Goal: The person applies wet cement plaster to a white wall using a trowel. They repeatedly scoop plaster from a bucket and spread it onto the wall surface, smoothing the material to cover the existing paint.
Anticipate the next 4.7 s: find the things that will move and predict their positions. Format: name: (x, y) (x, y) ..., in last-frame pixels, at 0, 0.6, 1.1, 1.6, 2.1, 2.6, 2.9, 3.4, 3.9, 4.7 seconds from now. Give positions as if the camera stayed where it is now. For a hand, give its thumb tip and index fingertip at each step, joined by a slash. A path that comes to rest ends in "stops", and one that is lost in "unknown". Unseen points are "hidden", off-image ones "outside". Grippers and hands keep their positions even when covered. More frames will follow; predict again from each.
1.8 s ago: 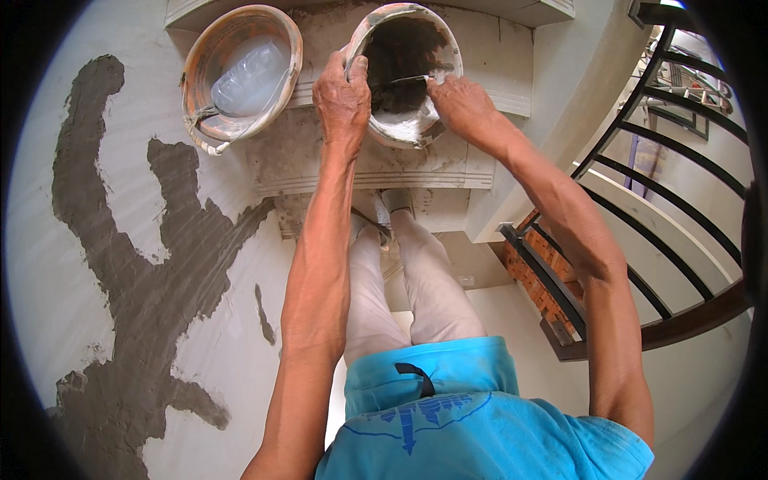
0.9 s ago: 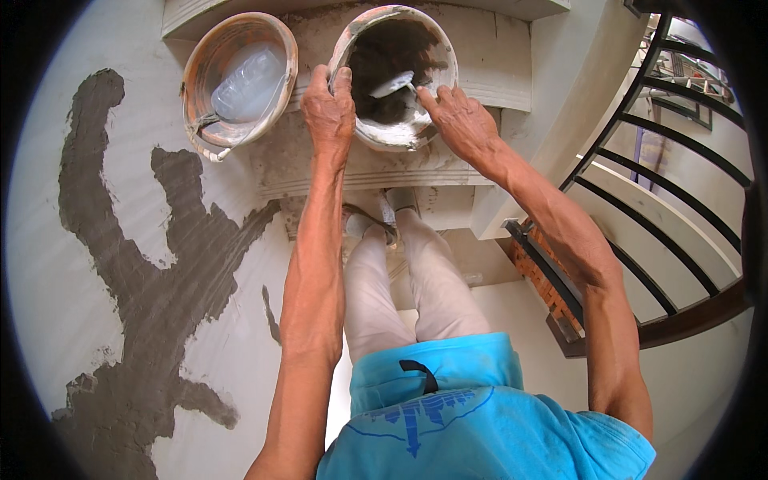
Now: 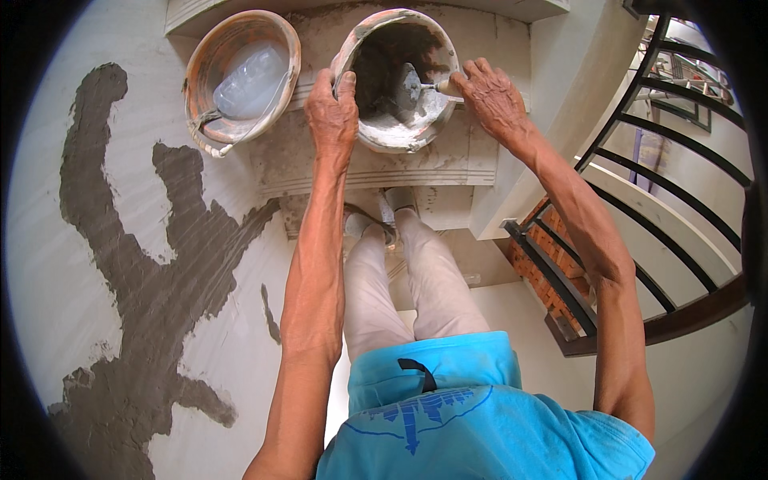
steel trowel with wooden handle: (419, 88) (412, 103) (405, 105) (416, 99) (448, 111) (454, 95) (444, 94) (439, 104) outside hidden
white-crusted plaster bucket: (395, 80) (394, 80) (395, 80) (390, 80) (377, 77) (387, 64) stops
left hand: (352, 71)/(342, 85) (353, 71)/(343, 86) (350, 73)/(343, 85) (336, 78)/(332, 97) (326, 101)/(321, 112) (350, 113)/(346, 109) (347, 182)/(347, 175) (271, 297)/(272, 299) outside unknown
right hand: (469, 89)/(463, 82) (451, 87)/(436, 71) (445, 87)/(436, 77) (467, 122)/(462, 100) (484, 150)/(480, 134) (481, 148)/(478, 139) (466, 146)/(467, 139) (460, 169)/(458, 160) (428, 142)/(396, 80) unknown

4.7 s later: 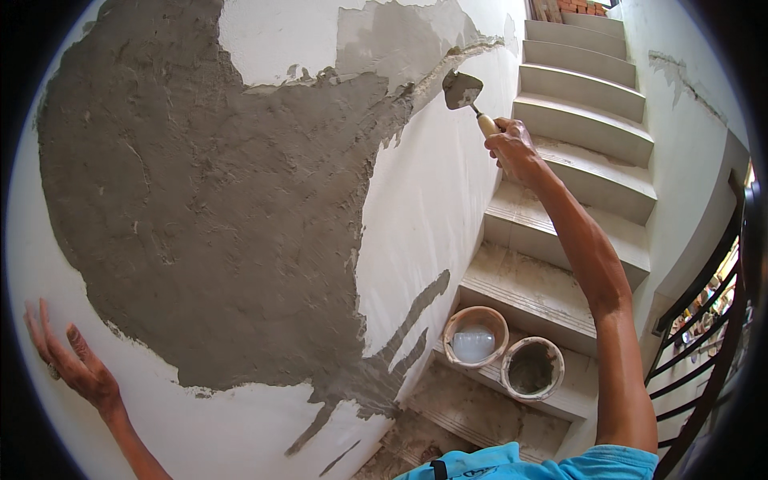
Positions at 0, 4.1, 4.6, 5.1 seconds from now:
steel trowel with wooden handle: (469, 101) (424, 146) (400, 171) (420, 135)
right hand: (487, 142)/(486, 134) (447, 199)/(451, 156) (423, 233)/(427, 184) (447, 186)/(449, 143)

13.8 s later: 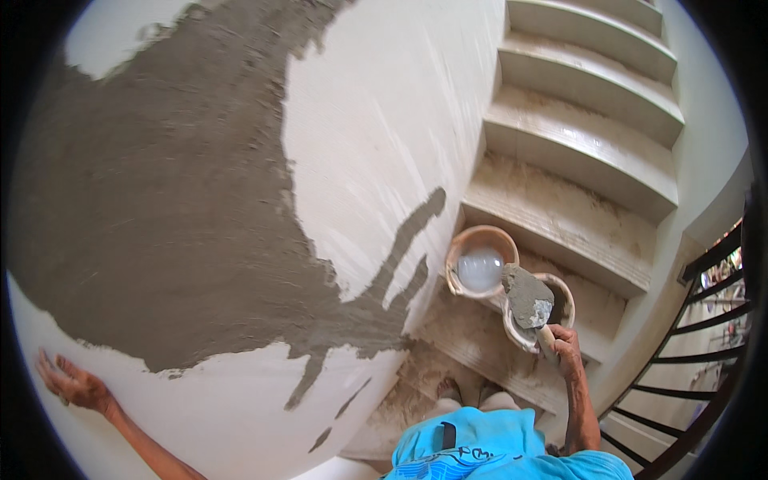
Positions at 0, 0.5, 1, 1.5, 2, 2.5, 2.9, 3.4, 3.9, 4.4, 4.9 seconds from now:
steel trowel with wooden handle: (535, 312) (470, 150) (386, 43) (316, 1) outside outside outside outside outside (272, 21) outside
left hand: (57, 360)/(40, 350) (64, 363)/(45, 350) (79, 388)/(58, 378) (84, 389)/(61, 382) stops
right hand: (553, 348)/(539, 334) (500, 235)/(477, 198) (431, 145)/(415, 88) (373, 77)/(375, 18) (365, 5)/outside (373, 27)/outside (364, 26)/outside (347, 9)/outside (377, 46)/outside (366, 65)/(323, 9) (334, 27)/outside

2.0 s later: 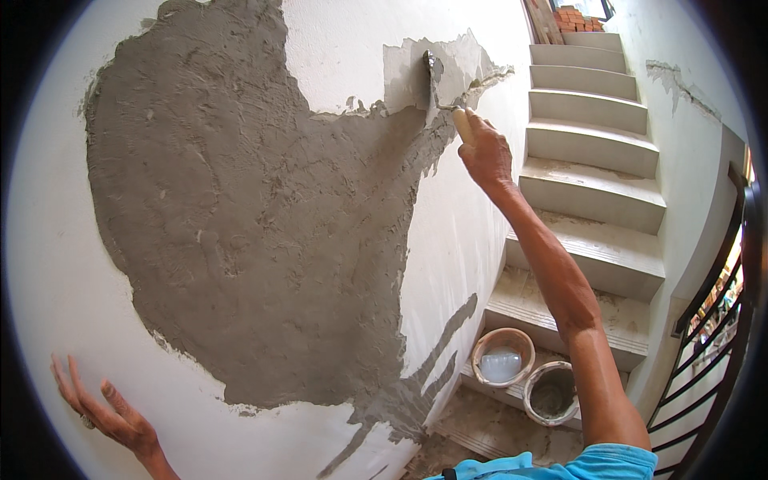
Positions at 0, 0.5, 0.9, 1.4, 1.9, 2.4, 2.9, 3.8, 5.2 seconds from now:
steel trowel with wooden handle: (436, 101) (437, 110) (427, 117) (422, 96) (432, 121) (417, 139) (411, 105) (427, 115) (422, 109)
right hand: (469, 146)/(470, 108) (477, 164)/(475, 123) (471, 163)/(465, 120) (461, 146)/(455, 108) (480, 179)/(470, 133) (471, 191)/(459, 146) (454, 159)/(442, 116) (475, 163)/(463, 120) (467, 166)/(460, 119)

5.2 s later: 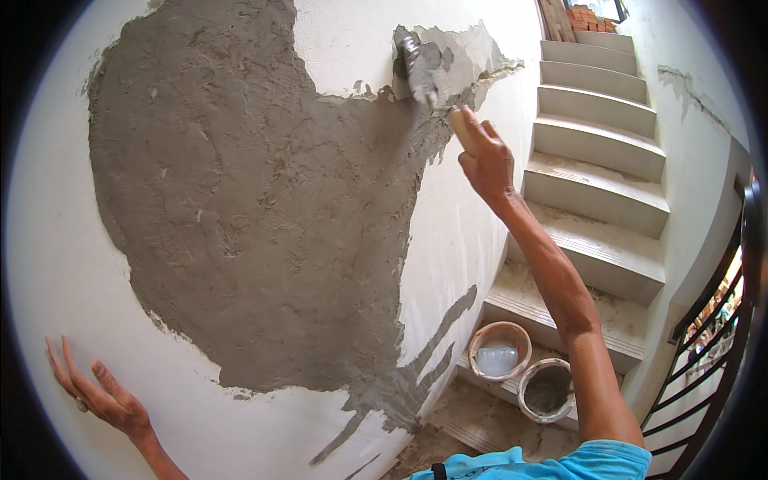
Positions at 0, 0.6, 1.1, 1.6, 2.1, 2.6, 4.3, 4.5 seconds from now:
steel trowel with wooden handle: (428, 97) (424, 94) (427, 84) (450, 89) (438, 104) (423, 125) (563, 377) (557, 400)
right hand: (471, 157)/(466, 110) (459, 155)/(455, 110) (463, 146)/(460, 100) (476, 142)/(478, 101) (475, 158)/(473, 115) (476, 174)/(466, 130) (574, 409)/(574, 390) (572, 419)/(573, 406)

